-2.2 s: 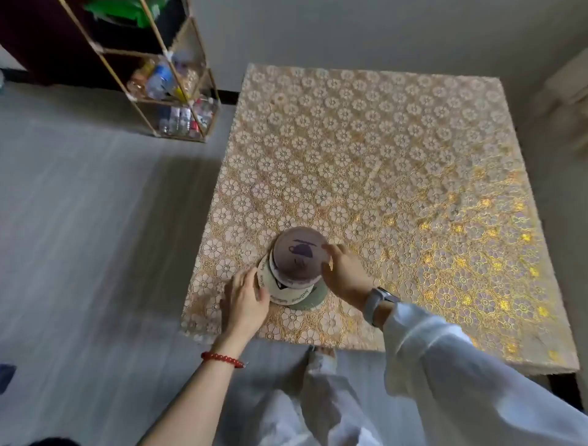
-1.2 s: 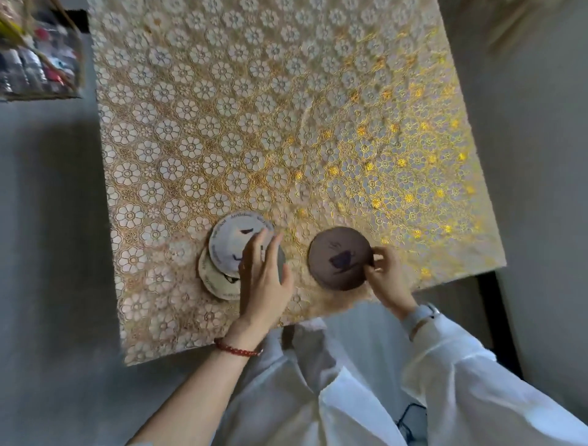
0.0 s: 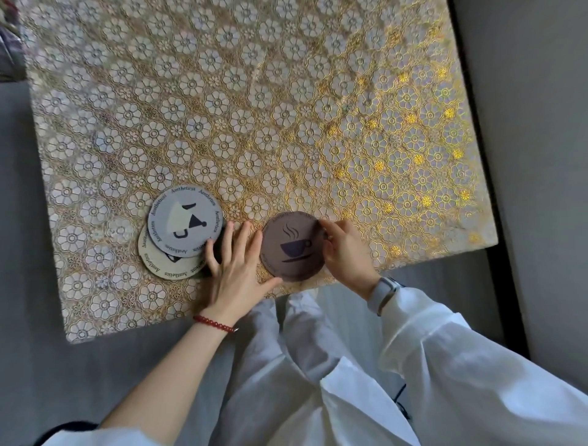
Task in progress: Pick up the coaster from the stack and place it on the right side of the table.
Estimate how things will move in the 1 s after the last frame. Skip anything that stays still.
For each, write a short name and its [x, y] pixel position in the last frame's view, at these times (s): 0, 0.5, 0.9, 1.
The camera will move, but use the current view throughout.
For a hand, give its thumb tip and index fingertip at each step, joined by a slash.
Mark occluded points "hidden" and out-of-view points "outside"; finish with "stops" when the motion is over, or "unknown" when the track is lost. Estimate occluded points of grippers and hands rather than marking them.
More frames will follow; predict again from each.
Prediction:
left hand: [282, 276]/[258, 228] [280, 277]/[258, 229] [193, 251]/[179, 226] [172, 253]/[158, 228]
right hand: [328, 239]/[321, 216] [325, 241]/[320, 226] [255, 222]/[251, 203] [242, 217]/[243, 204]

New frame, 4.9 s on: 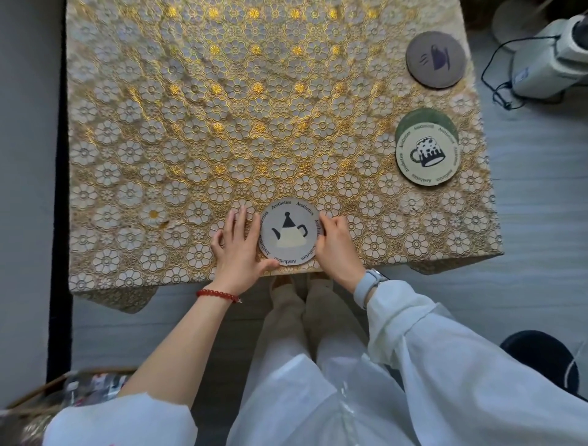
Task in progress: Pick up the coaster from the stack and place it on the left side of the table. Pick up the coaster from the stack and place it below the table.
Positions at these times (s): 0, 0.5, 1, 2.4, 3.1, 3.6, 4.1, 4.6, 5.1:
gray coaster with teapot: [289, 232] [296, 218] [291, 232] stops
cream coaster with spotted mug: [427, 154] [427, 154] [427, 154] [25, 251] outside [68, 74] [117, 92] [108, 78] [112, 82]
left hand: [280, 258]/[256, 210] [285, 245]/[263, 196] [327, 214]/[310, 173] outside/[8, 243] outside outside [79, 59]/[111, 42] [79, 76]/[127, 44] [83, 76]/[132, 49]
right hand: [320, 235]/[316, 214] [329, 224]/[324, 204] [388, 193]/[386, 171] [38, 235]/[45, 204] outside [70, 78]/[91, 73] [126, 101]/[148, 104] [128, 96]/[146, 99] [119, 105]/[147, 97]

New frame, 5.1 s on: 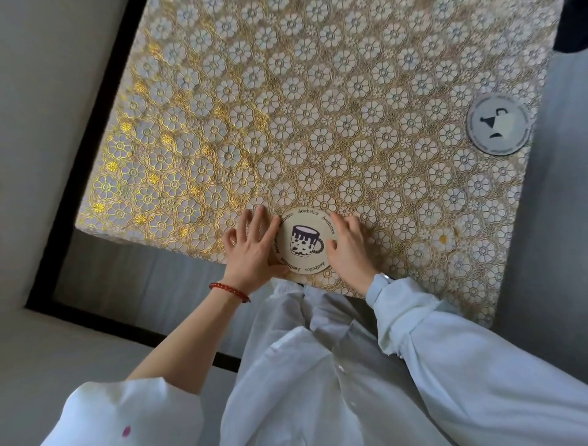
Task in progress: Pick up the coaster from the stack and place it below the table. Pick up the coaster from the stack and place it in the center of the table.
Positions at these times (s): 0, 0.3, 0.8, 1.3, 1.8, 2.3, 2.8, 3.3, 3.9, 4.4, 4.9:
green coaster with polka-dot teapot: outside outside outside outside outside outside outside outside outside [326, 1] [181, 20]
left hand: [286, 267]/[277, 212] [286, 267]/[277, 212] [257, 238]/[249, 205] [50, 241]/[53, 228] outside outside outside outside outside outside outside
right hand: [329, 240]/[329, 212] [324, 249]/[325, 217] [301, 232]/[296, 211] [123, 208]/[124, 202] outside outside outside outside outside [310, 7]/[328, 11] [195, 22]/[211, 23]

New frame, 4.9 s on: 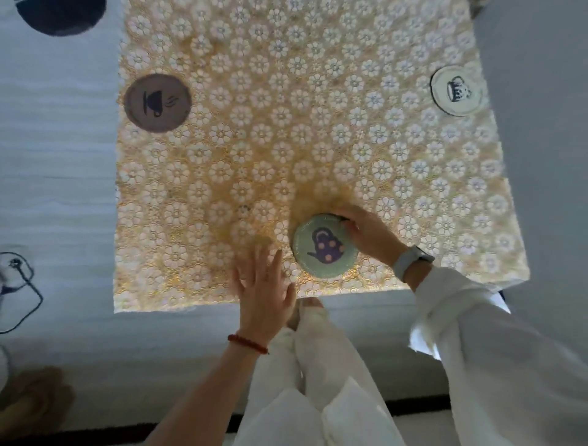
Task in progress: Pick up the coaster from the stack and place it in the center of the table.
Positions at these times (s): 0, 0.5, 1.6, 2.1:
left hand: [295, 283]/[280, 252] [316, 283]/[291, 232] [313, 274]/[297, 227] [312, 274]/[298, 227]
right hand: [338, 218]/[324, 212] [353, 250]/[352, 229] [358, 256]/[358, 234] [357, 260]/[354, 242]

